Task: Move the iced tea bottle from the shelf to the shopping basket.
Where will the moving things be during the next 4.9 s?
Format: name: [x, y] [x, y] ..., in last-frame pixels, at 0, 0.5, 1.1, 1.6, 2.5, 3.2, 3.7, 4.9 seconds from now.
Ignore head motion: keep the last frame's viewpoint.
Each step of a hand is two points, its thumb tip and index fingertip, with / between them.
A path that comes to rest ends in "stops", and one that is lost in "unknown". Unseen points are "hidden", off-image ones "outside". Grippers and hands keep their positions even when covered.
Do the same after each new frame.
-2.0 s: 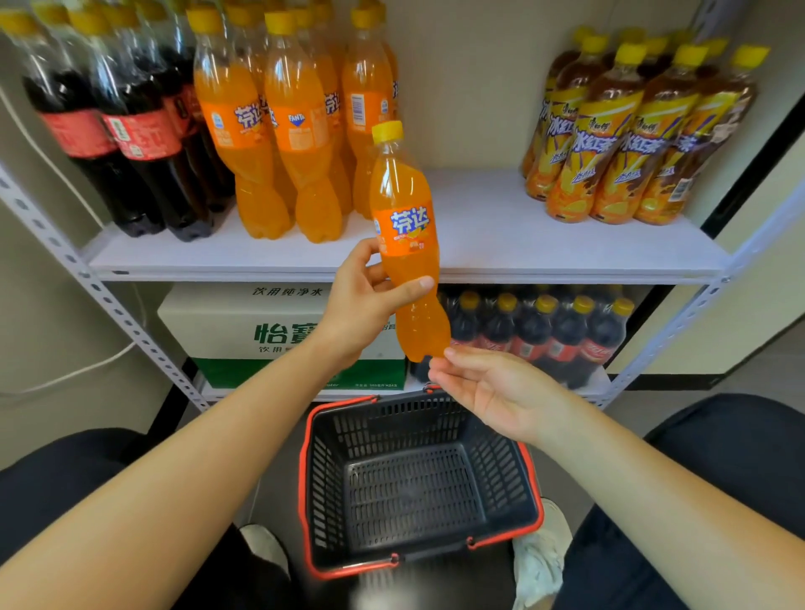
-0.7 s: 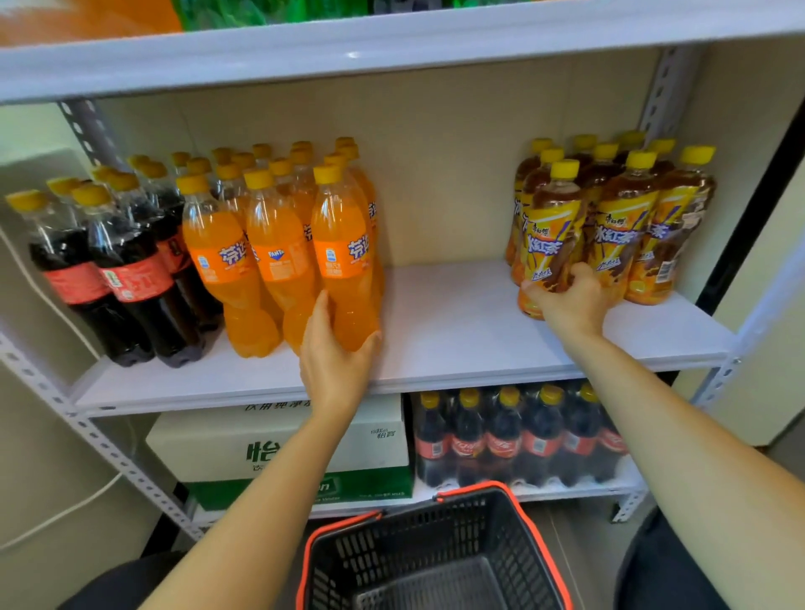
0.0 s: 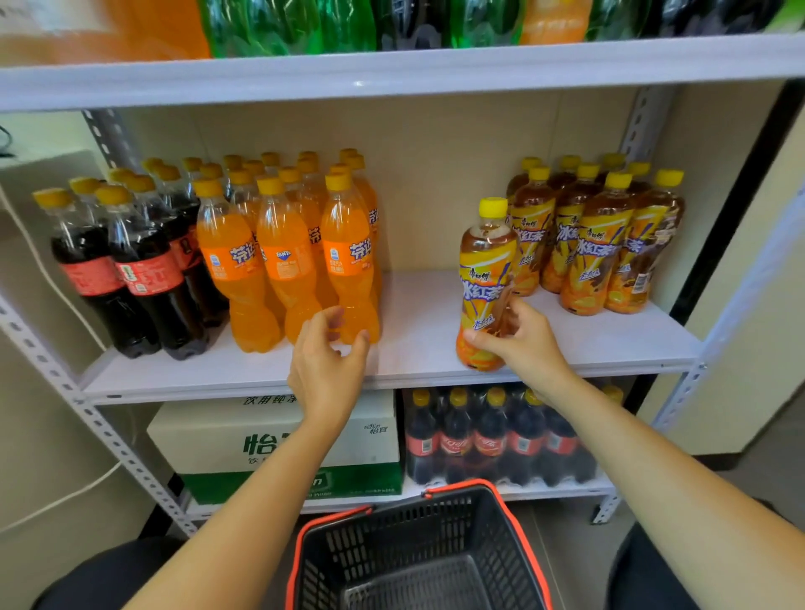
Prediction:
iced tea bottle with torn label: [485, 287] [391, 407] [380, 422] [387, 408] [407, 425] [390, 459] [395, 454] [404, 446]
left hand: [363, 331]/[341, 310] [398, 355]/[391, 323] [366, 355]/[382, 330] [372, 356]/[373, 331] [401, 390]/[381, 328] [389, 363]/[401, 358] [391, 362]/[397, 360] [387, 361]/[389, 357]
right hand: [465, 333]/[479, 305] [400, 449]/[411, 403] [405, 442]/[385, 428] [417, 443]/[418, 416] [424, 424]/[400, 415] [416, 428]/[398, 414] [412, 445]/[403, 391] [428, 439]/[422, 398]

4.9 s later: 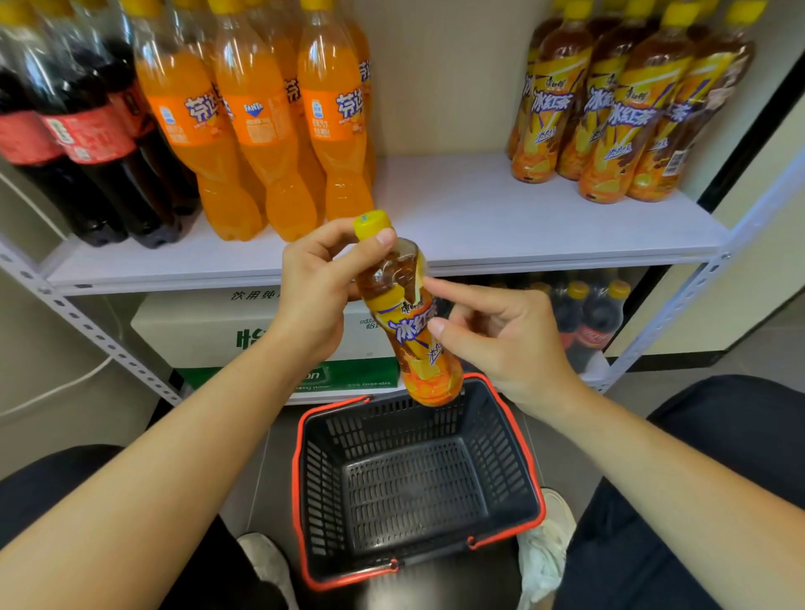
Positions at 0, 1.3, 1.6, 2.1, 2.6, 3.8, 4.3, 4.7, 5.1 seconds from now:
iced tea bottle with torn label: [407, 317] [406, 321] [414, 337] [417, 421] [409, 460] [404, 494] stops
left hand: [384, 237]/[387, 234] [402, 251]/[395, 242] [411, 271]/[409, 242] [362, 357]/[363, 346] [330, 463]/[312, 422] [344, 409]/[349, 397] [449, 254]/[445, 235] [457, 250]/[443, 237] [454, 248]/[445, 230]
right hand: [431, 321]/[425, 276] [449, 289]/[449, 291] [439, 334]/[427, 293] [436, 453]/[427, 425] [427, 480]/[424, 457] [448, 412]/[441, 402] [529, 213]/[545, 190] [511, 151]/[555, 123] [514, 145]/[551, 122]

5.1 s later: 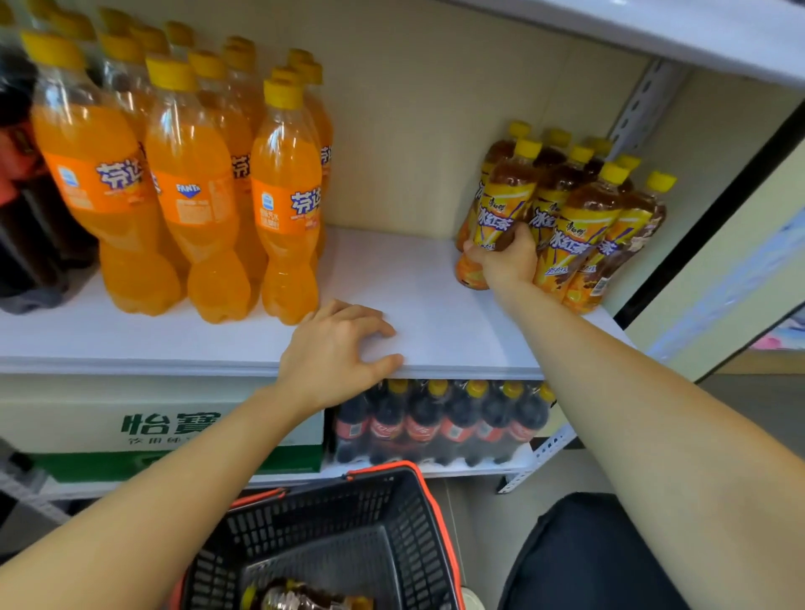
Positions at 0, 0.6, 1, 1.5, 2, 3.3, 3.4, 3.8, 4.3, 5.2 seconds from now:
yellow-capped iced tea bottle: [499, 216] [461, 372] [397, 453] [379, 455] [382, 456] [410, 508] [416, 504] [425, 509] [421, 521] [471, 446]
left hand: [401, 352]/[392, 328] [405, 347]/[408, 314] [383, 389]/[371, 352] [371, 396]/[360, 345] [364, 388]/[355, 335] [402, 456]/[403, 378] [399, 438]/[401, 382] [394, 429]/[397, 422] [372, 415]/[388, 368] [401, 428]/[398, 382]
right hand: [465, 243]/[499, 228] [431, 405]/[444, 366] [402, 452]/[389, 423] [392, 452]/[378, 442] [395, 459]/[379, 444] [373, 480]/[399, 398] [376, 485]/[404, 402] [378, 488]/[408, 413] [384, 473]/[406, 397] [451, 400]/[437, 368]

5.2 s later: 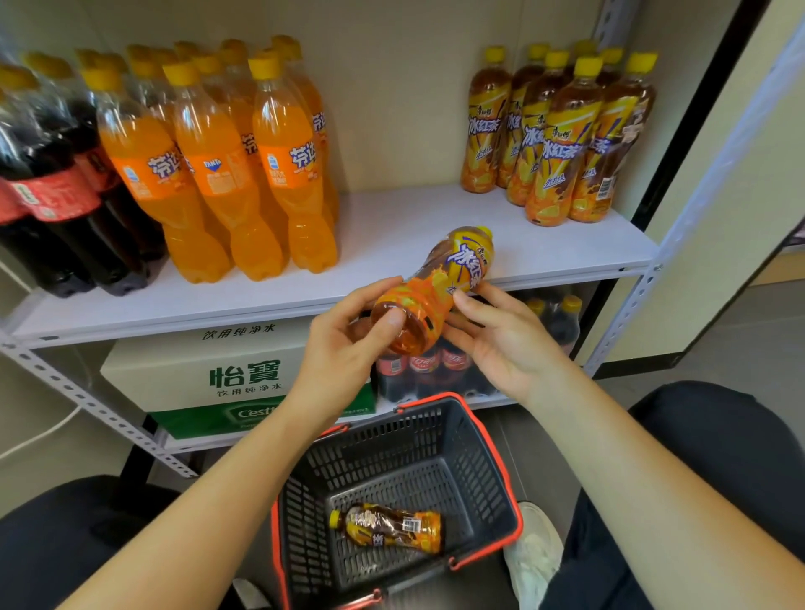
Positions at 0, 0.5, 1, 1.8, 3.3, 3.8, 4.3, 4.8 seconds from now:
yellow-capped iced tea bottle: [436, 287] [432, 284] [420, 175] [358, 137] [354, 132] stops
yellow-capped iced tea bottle: [485, 122] [485, 122] [485, 122] [485, 122] [454, 147] [427, 245] [377, 323] [370, 326]
left hand: [403, 313]/[399, 283] [405, 341]/[406, 286] [376, 287]/[368, 259] [378, 289]/[366, 277] [379, 287]/[369, 279] [394, 277]/[389, 248] [372, 300]/[369, 277] [367, 293]/[365, 286]
right hand: [451, 296]/[441, 279] [450, 280]/[436, 270] [417, 212]/[456, 149] [357, 173]/[377, 161] [440, 207]/[459, 185] [417, 318]/[436, 285] [389, 392]/[399, 346] [383, 392]/[403, 335]

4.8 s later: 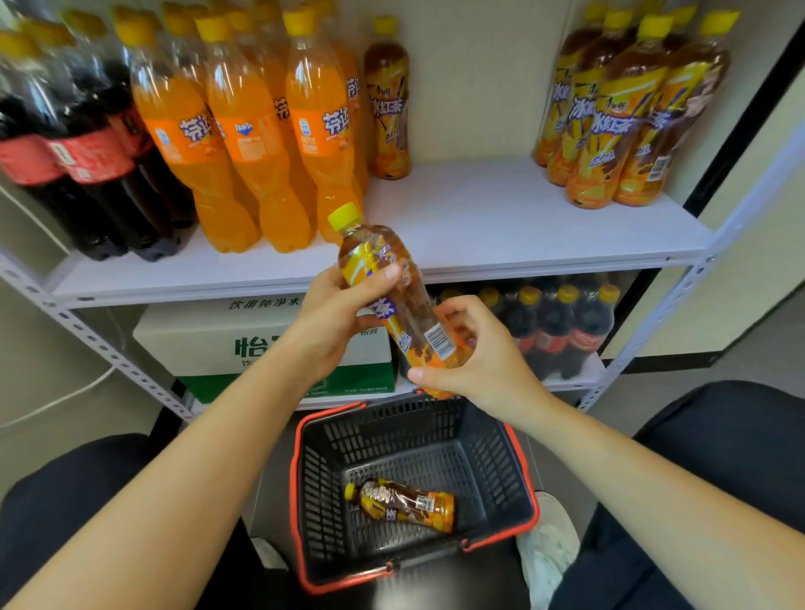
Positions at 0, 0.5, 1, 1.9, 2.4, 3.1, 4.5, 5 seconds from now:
yellow-capped iced tea bottle: [400, 303] [410, 281] [414, 263] [468, 272] [462, 277] [527, 243] [460, 142] [391, 124]
left hand: [397, 270]/[393, 263] [390, 256]/[385, 222] [389, 246]/[372, 216] [452, 281]/[446, 210] [422, 258]/[409, 225] [461, 338]/[470, 265] [356, 231]/[325, 185] [349, 237]/[322, 191]
right hand: [408, 372]/[431, 315] [422, 346]/[423, 313] [433, 323]/[426, 310] [440, 320]/[456, 266] [441, 327]/[460, 269] [529, 223]/[496, 230] [444, 192]/[479, 148] [391, 168]/[412, 140]

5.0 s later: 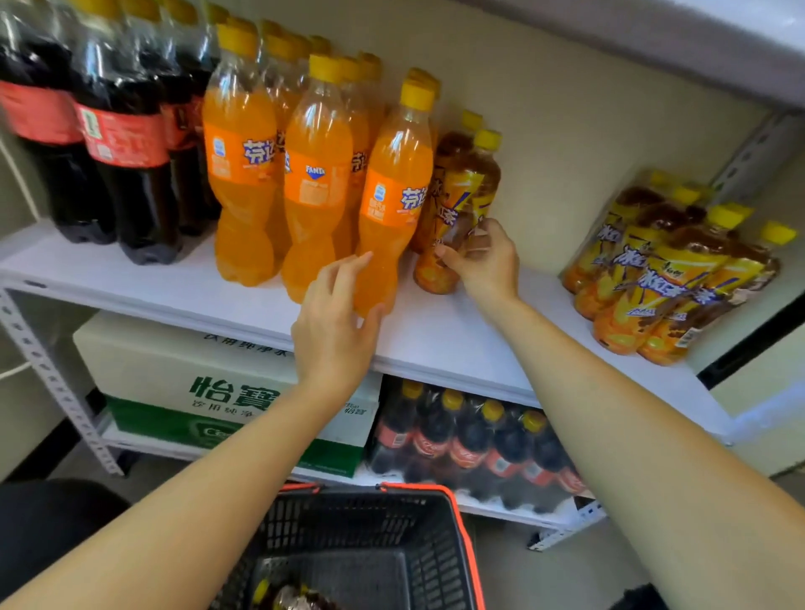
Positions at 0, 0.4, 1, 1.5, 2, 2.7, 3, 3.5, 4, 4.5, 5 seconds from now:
yellow-capped iced tea bottle: [458, 214] [447, 198] [455, 202] stops
yellow-capped iced tea bottle: [664, 280] [664, 280] [665, 279] [642, 283] [554, 361] [479, 454] [484, 447] [477, 453] [486, 463] [488, 498] [481, 490]
left hand: [376, 309]/[366, 255] [378, 308]/[366, 255] [443, 381]/[433, 353] [437, 375]/[431, 357] [451, 382]/[449, 352] [490, 415]/[465, 389] [465, 391]/[473, 364] [482, 399]/[462, 357] [492, 417]/[477, 362] [498, 451]/[491, 405] [479, 465]/[473, 446]
right hand: [436, 250]/[465, 231] [433, 248]/[449, 232] [605, 321]/[666, 316] [597, 314]/[636, 307] [527, 407]/[524, 370] [455, 501]/[453, 451] [484, 489]/[480, 458] [454, 499]/[455, 451] [457, 499]/[459, 448] [463, 491]/[480, 421] [445, 521]/[474, 438]

